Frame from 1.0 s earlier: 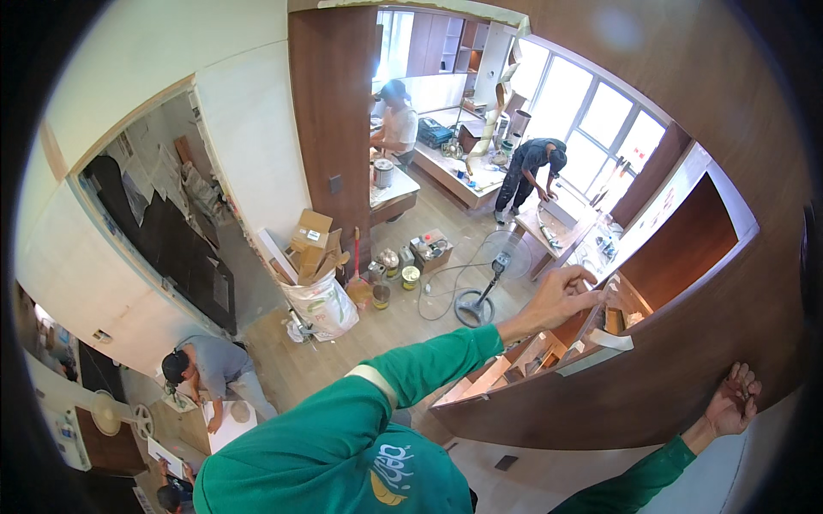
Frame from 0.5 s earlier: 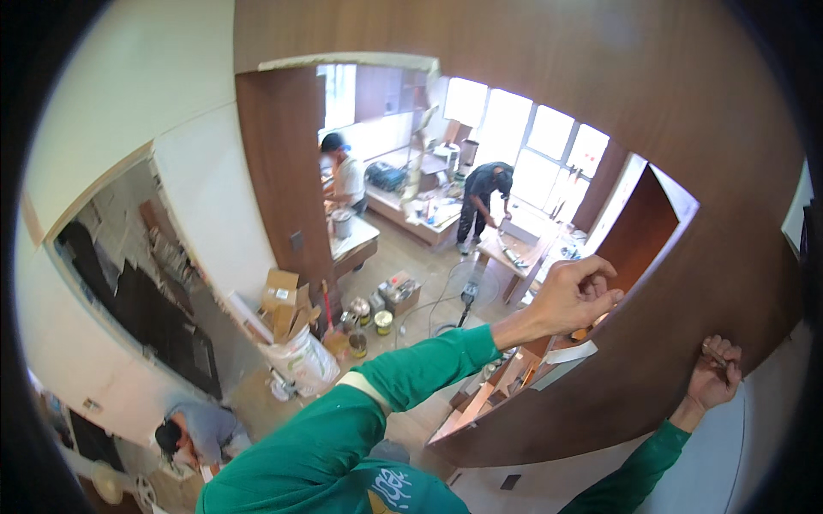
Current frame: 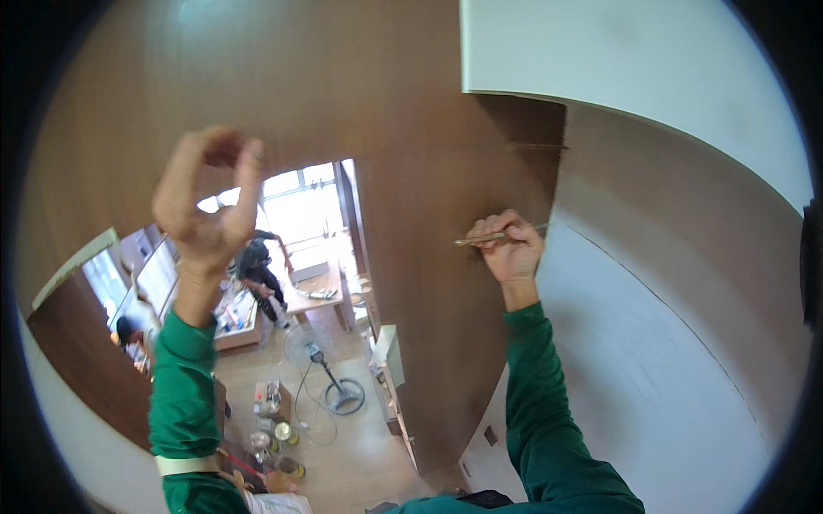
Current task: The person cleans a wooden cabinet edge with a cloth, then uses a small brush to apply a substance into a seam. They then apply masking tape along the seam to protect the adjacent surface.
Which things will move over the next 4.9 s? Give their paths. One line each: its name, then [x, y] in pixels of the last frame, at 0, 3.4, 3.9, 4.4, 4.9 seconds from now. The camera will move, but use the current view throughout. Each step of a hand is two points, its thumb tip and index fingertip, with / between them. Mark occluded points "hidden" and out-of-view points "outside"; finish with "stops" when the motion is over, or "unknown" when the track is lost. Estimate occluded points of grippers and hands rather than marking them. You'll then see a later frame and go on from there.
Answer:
thin small paintbrush: [499, 235] [433, 352] [457, 414] [476, 461] [481, 466]
strip of beige masking tape: [387, 347] [388, 353] [426, 402] [425, 423] [435, 426]
right hand: [522, 232]/[503, 232] [408, 337]/[407, 346] [426, 411]/[432, 417] [458, 466]/[466, 469] [458, 474]/[464, 476]

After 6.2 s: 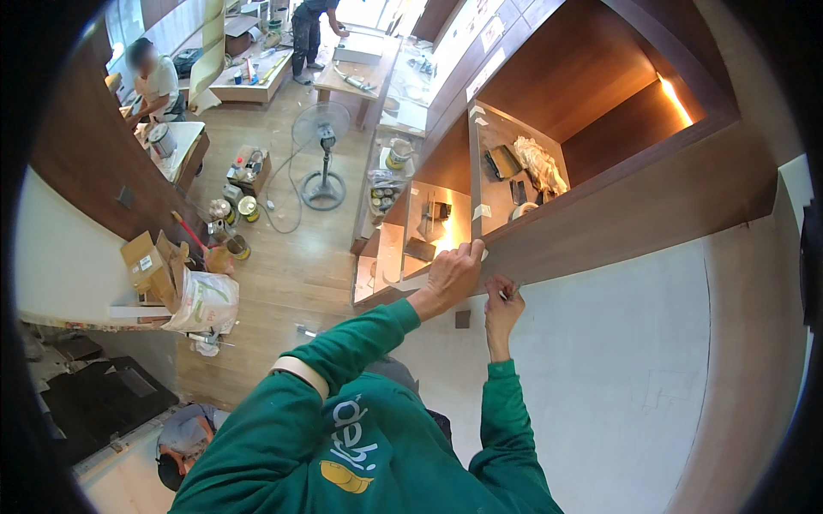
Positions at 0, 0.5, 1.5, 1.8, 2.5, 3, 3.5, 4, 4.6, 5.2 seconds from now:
thin small paintbrush: [503, 294] hidden hidden hidden hidden [547, 272] [610, 280] [604, 275] [674, 313] [613, 318]
strip of beige masking tape: [481, 263] hidden hidden hidden hidden [541, 228] [543, 260] [552, 262] [634, 260] [535, 282]
left hand: [474, 262]/[475, 252] [481, 266]/[487, 252] [479, 259]/[482, 249] [478, 259]/[483, 249] [515, 213]/[526, 198] [554, 208]/[580, 189] [589, 214]/[598, 233] [551, 311]/[589, 213] [638, 280]/[640, 262] [520, 293]/[521, 275]
right hand: [492, 282]/[493, 281] [489, 257]/[489, 254] [484, 252]/[480, 258] [485, 251]/[481, 258] [485, 254]/[479, 258] [541, 246]/[537, 239] [591, 249]/[586, 238] [583, 254]/[578, 252] [674, 279]/[664, 278] [587, 290]/[588, 294]

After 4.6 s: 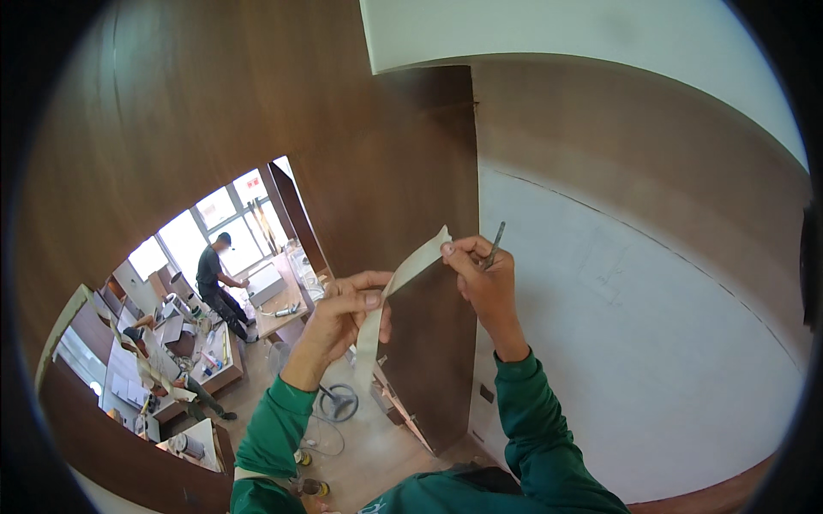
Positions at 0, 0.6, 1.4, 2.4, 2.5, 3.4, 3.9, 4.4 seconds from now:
thin small paintbrush: [491, 254] [458, 319] [385, 399] [383, 355] [382, 353] [415, 360] [422, 371] [433, 372]
strip of beige masking tape: [386, 293] [393, 359] [359, 435] [329, 425] [327, 424] [338, 410] [328, 425] [304, 460]
left hand: [384, 306]/[397, 285] [397, 372]/[393, 360] [378, 436]/[364, 418] [318, 474]/[326, 454] [319, 475]/[325, 453] [310, 452]/[311, 447] [292, 457]/[294, 454] [282, 483]/[280, 481]
right hand: [448, 247]/[447, 254] [419, 328]/[425, 328] [364, 416]/[364, 411] [347, 365]/[350, 362] [347, 363]/[350, 360] [382, 358]/[387, 359] [392, 368]/[395, 373] [407, 366]/[414, 381]

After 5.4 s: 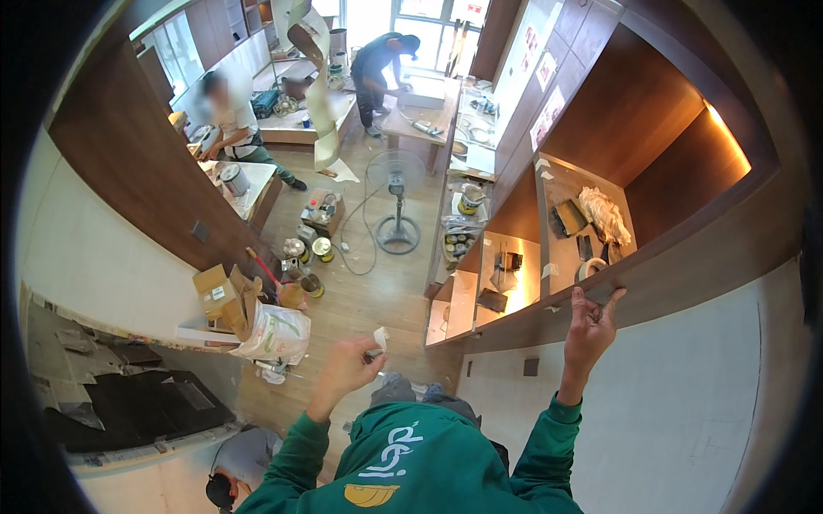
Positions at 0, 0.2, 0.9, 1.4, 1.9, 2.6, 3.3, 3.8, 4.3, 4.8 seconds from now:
thin small paintbrush: [595, 316] [596, 314] [598, 311] [568, 347] [555, 362] [613, 381] [764, 342] [783, 316] [775, 270] [764, 272]
strip of beige masking tape: [381, 339] [380, 332] [435, 331] [498, 328] [506, 333] [627, 311] [755, 258] [761, 240] [775, 224] [776, 216]
left hand: [385, 358]/[380, 353] [395, 355]/[389, 347] [461, 342]/[458, 327] [462, 351]/[489, 320] [504, 356]/[523, 340] [647, 301]/[644, 292] [754, 222]/[743, 217] [745, 235]/[736, 202] [756, 268]/[768, 207] [766, 269]/[768, 199]
right hand: [581, 292]/[619, 288] [579, 290]/[617, 288] [586, 289]/[593, 284] [543, 324]/[551, 304] [510, 365]/[519, 327] [589, 369]/[588, 353] [764, 322]/[764, 313] [782, 293]/[785, 288] [777, 268]/[788, 258] [766, 256]/[784, 254]

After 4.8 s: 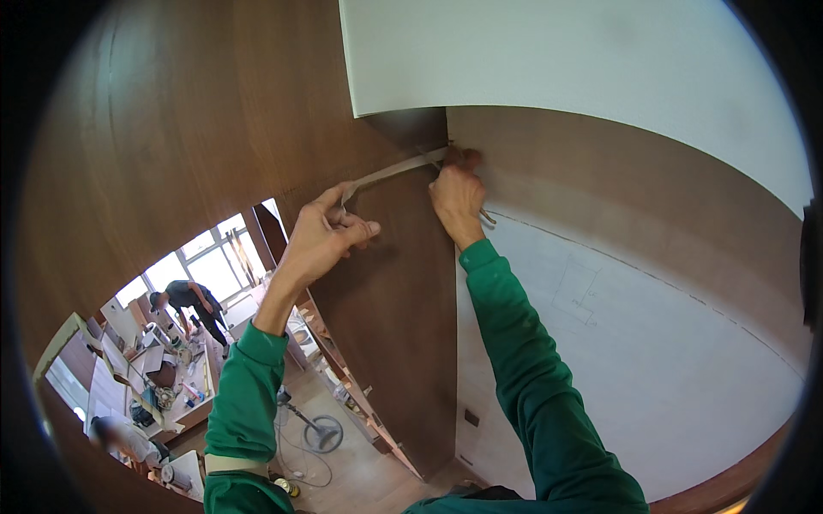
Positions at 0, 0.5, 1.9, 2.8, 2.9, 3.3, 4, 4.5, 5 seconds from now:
left hand: [374, 228]/[351, 189] [374, 224]/[346, 183] [375, 223]/[350, 185] [376, 202]/[362, 185] [364, 195]/[358, 189] [356, 184]/[352, 189] stops
right hand: [444, 182]/[455, 157] [439, 182]/[455, 151] [434, 187]/[454, 145] [437, 187]/[454, 151] [436, 188]/[452, 149] [443, 181]/[451, 146] [439, 158]/[441, 156] [431, 153]/[443, 154] [424, 155]/[436, 164]

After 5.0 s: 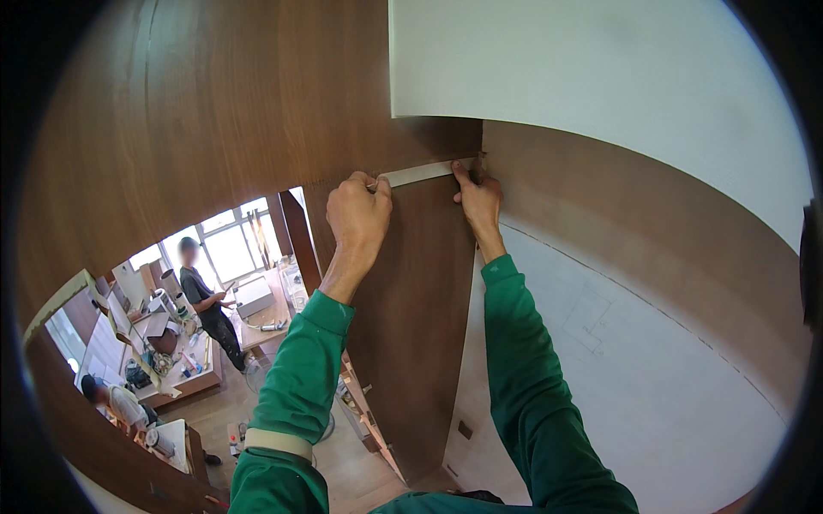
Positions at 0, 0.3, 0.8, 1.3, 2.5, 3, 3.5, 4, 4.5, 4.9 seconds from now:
thin small paintbrush: [482, 186] [481, 184] [478, 186] [494, 209] hidden hidden hidden [506, 213] [479, 233] [465, 210]
strip of beige masking tape: [418, 173] [418, 175] [415, 173] [425, 170] hidden hidden hidden [430, 175] stops
left hand: [383, 180]/[373, 187] [383, 182]/[373, 190] [382, 181]/[372, 189] [380, 192]/[359, 187] [384, 377]/[387, 350] [382, 377]/[384, 347] [388, 380]/[387, 352] [354, 390]/[337, 344] [325, 381]/[313, 341] [369, 294]/[353, 273]
right hand: [455, 164]/[466, 174] [456, 164]/[475, 160] [453, 164]/[464, 179] [469, 162]/[479, 161] unknown

